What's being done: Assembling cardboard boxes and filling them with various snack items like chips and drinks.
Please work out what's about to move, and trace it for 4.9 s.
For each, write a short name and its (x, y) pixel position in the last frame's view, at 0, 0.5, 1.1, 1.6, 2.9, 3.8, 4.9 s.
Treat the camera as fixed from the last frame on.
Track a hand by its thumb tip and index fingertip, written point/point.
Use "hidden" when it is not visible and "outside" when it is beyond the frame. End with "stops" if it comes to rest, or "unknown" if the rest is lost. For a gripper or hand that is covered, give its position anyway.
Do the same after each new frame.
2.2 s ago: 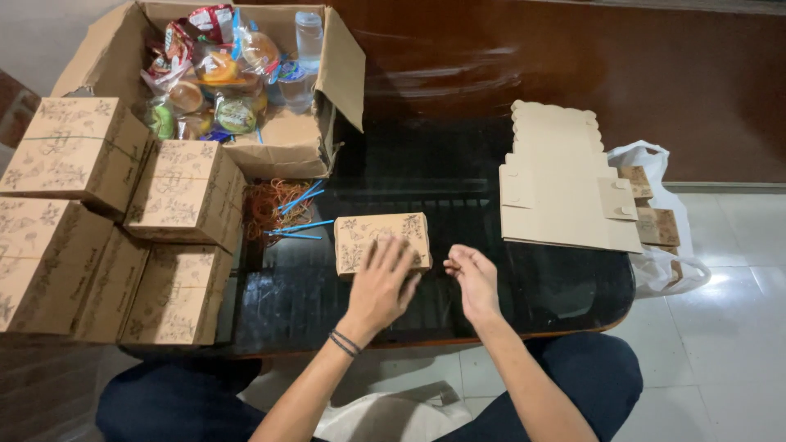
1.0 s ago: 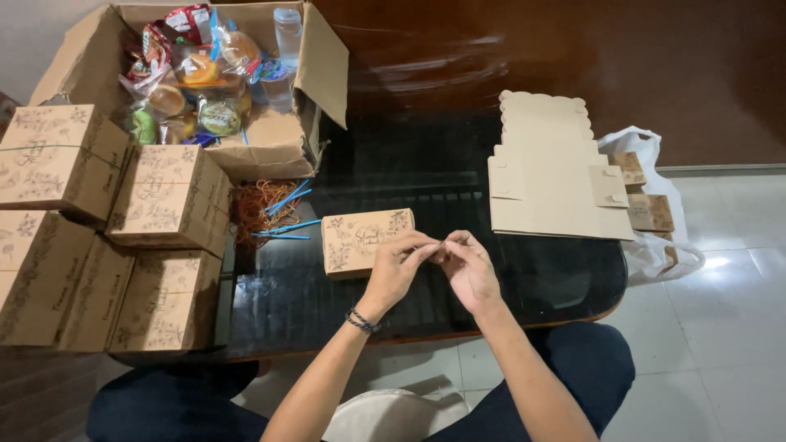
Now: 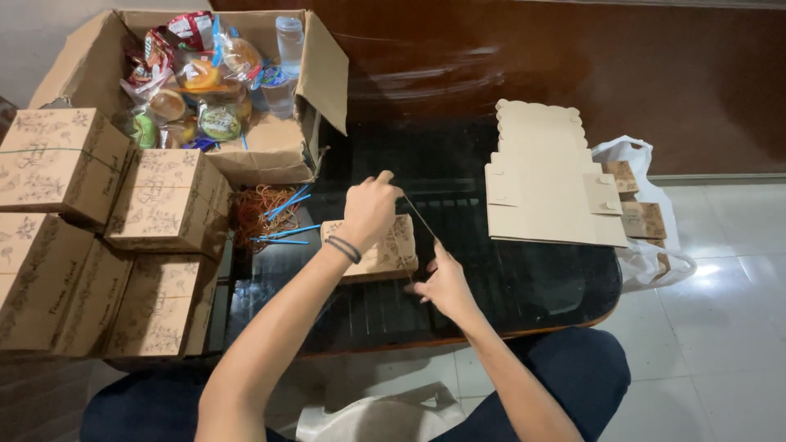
floral printed snack box: (372, 249) (372, 249) (371, 259) (370, 245) (384, 253) (395, 256) (389, 259)
thin rubber band: (420, 221) (410, 243) (400, 244) (412, 214) (390, 237) (397, 240) (393, 244)
left hand: (389, 201)/(397, 199) (387, 210)/(385, 208) (392, 229)/(401, 230) (386, 210)/(404, 205) (373, 217)/(377, 238) (364, 229)/(372, 233) (359, 262)/(363, 238)
right hand: (412, 289)/(434, 235) (383, 307)/(421, 250) (383, 294)/(412, 249) (386, 274)/(399, 237) (423, 244)/(409, 238) (424, 245)/(416, 241) (430, 261)/(422, 247)

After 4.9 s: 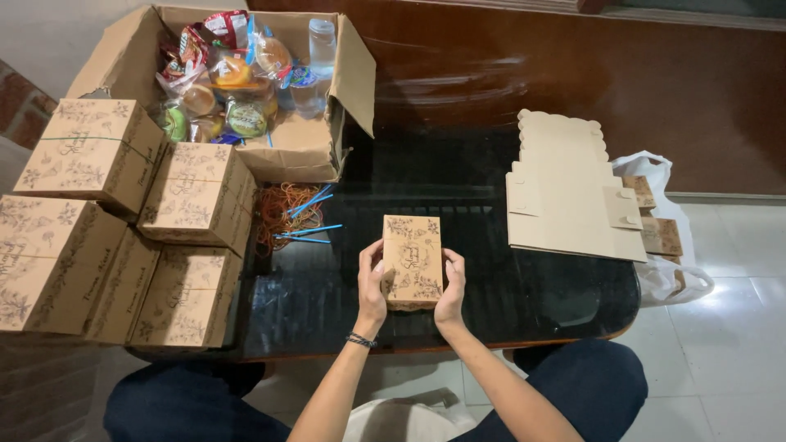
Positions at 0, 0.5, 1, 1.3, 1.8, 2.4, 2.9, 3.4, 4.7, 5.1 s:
floral printed snack box: (413, 260) (413, 257) (412, 259) (410, 259) (409, 259) (409, 258) (406, 253) (405, 253) (384, 285) (371, 293)
thin rubber band: (413, 246) (413, 244) (413, 245) (410, 245) (409, 247) (408, 246) (405, 246) (405, 247) (386, 275) (373, 283)
left hand: (380, 262)/(384, 239) (397, 277)/(385, 233) (376, 276)/(384, 244) (380, 271)/(380, 242) (404, 281)/(380, 239) (405, 314)/(369, 236) (404, 301)/(377, 251) (407, 300)/(378, 242) (327, 312)/(337, 296) (371, 315)/(346, 320)
right hand: (449, 265)/(441, 250) (430, 278)/(435, 239) (443, 276)/(439, 245) (449, 269)/(440, 254) (407, 281)/(429, 234) (406, 323)/(432, 233) (408, 301)/(427, 253) (408, 302)/(429, 247) (409, 286)/(404, 294) (394, 296)/(387, 303)

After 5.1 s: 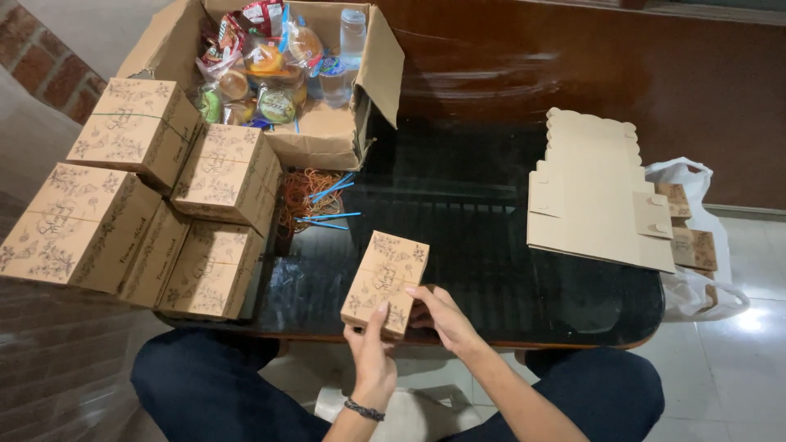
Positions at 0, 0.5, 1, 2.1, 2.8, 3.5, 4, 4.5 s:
floral printed snack box: (384, 284) (285, 273) (193, 281) (190, 258) stops
thin rubber band: (387, 274) (288, 266) (192, 271) (183, 249) stops
left hand: (383, 306)/(359, 308) (277, 308)/(257, 300) (184, 310)/(165, 301) (150, 289)/(175, 317) (351, 279)/(328, 251) (363, 246)/(351, 226) stops
right hand: (407, 288)/(400, 295) (436, 265)/(422, 272) (437, 270)/(422, 271) (433, 274)/(421, 274) (482, 252)/(471, 247) (522, 244)/(559, 218) (525, 240)/(556, 224) (531, 237)/(553, 229)

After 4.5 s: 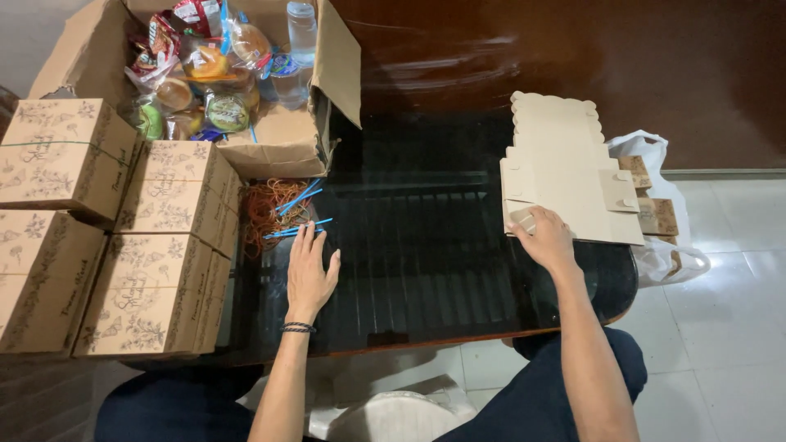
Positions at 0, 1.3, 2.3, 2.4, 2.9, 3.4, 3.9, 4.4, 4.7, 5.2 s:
right hand: (508, 223)/(528, 213) (514, 223)/(523, 229) (515, 200)/(521, 190) (512, 201)/(522, 189) (506, 192)/(519, 190) (523, 187)/(524, 178) (550, 178)/(553, 171) (547, 179)/(542, 155) (551, 183)/(530, 161) (551, 179)/(536, 158)

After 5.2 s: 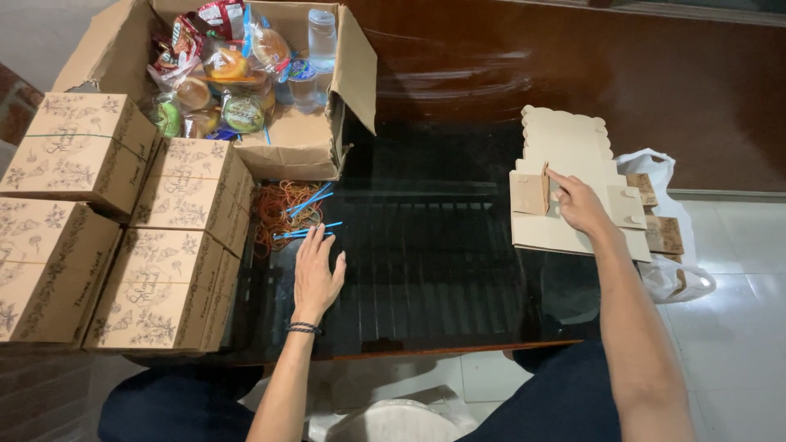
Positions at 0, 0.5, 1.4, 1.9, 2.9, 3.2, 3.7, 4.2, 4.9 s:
flat scalloped cardboard box blank: (576, 187) (577, 187) (577, 172) (632, 146) (402, 230) (396, 227) (394, 229) (396, 228) (398, 223)
left hand: (342, 254)/(335, 238) (342, 254)/(335, 238) (341, 253)/(333, 237) (338, 255)/(332, 239) (309, 253)/(312, 241) (301, 252)/(302, 242) (330, 295)/(311, 275) (338, 296)/(322, 274) (347, 278)/(343, 266)
right hand: (560, 192)/(545, 170) (549, 186)/(552, 184) (596, 184)/(589, 171) (654, 153)/(644, 146) (350, 260)/(344, 255) (369, 297)/(364, 261) (469, 288)/(485, 281) (466, 285)/(479, 275) (466, 278)/(471, 265)

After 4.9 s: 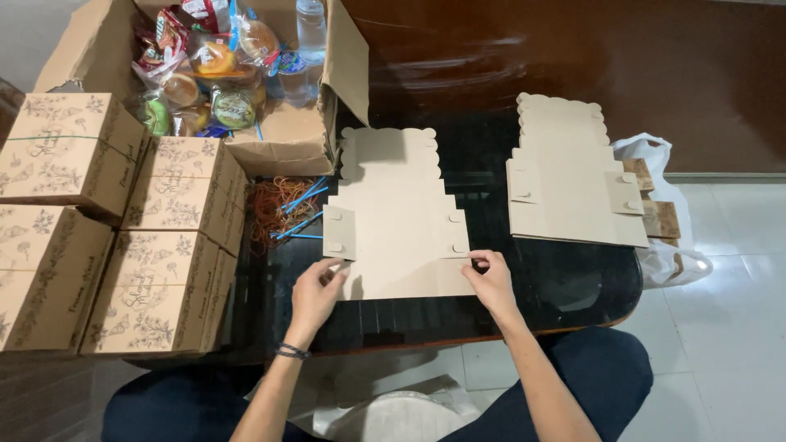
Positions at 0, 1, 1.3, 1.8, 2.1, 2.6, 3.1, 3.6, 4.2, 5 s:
flat scalloped cardboard box blank: (394, 217) (396, 213) (400, 212) (407, 203) (404, 205) (405, 211) stops
left hand: (345, 275)/(341, 262) (341, 270)/(316, 255) (344, 255)/(341, 254) (357, 228)/(360, 242) (356, 223)/(358, 242) (360, 299)/(340, 289) (350, 277)/(339, 263) (363, 278)/(357, 262) (394, 293)/(373, 258) (396, 294)/(380, 260)
right hand: (465, 270)/(469, 257) (456, 275)/(484, 258) (462, 268)/(478, 255) (465, 267)/(460, 292) (449, 267)/(432, 272) (448, 270)/(436, 270) (465, 264)/(470, 260) (463, 269)/(466, 256) (433, 287)/(448, 257) (426, 301)/(440, 261)

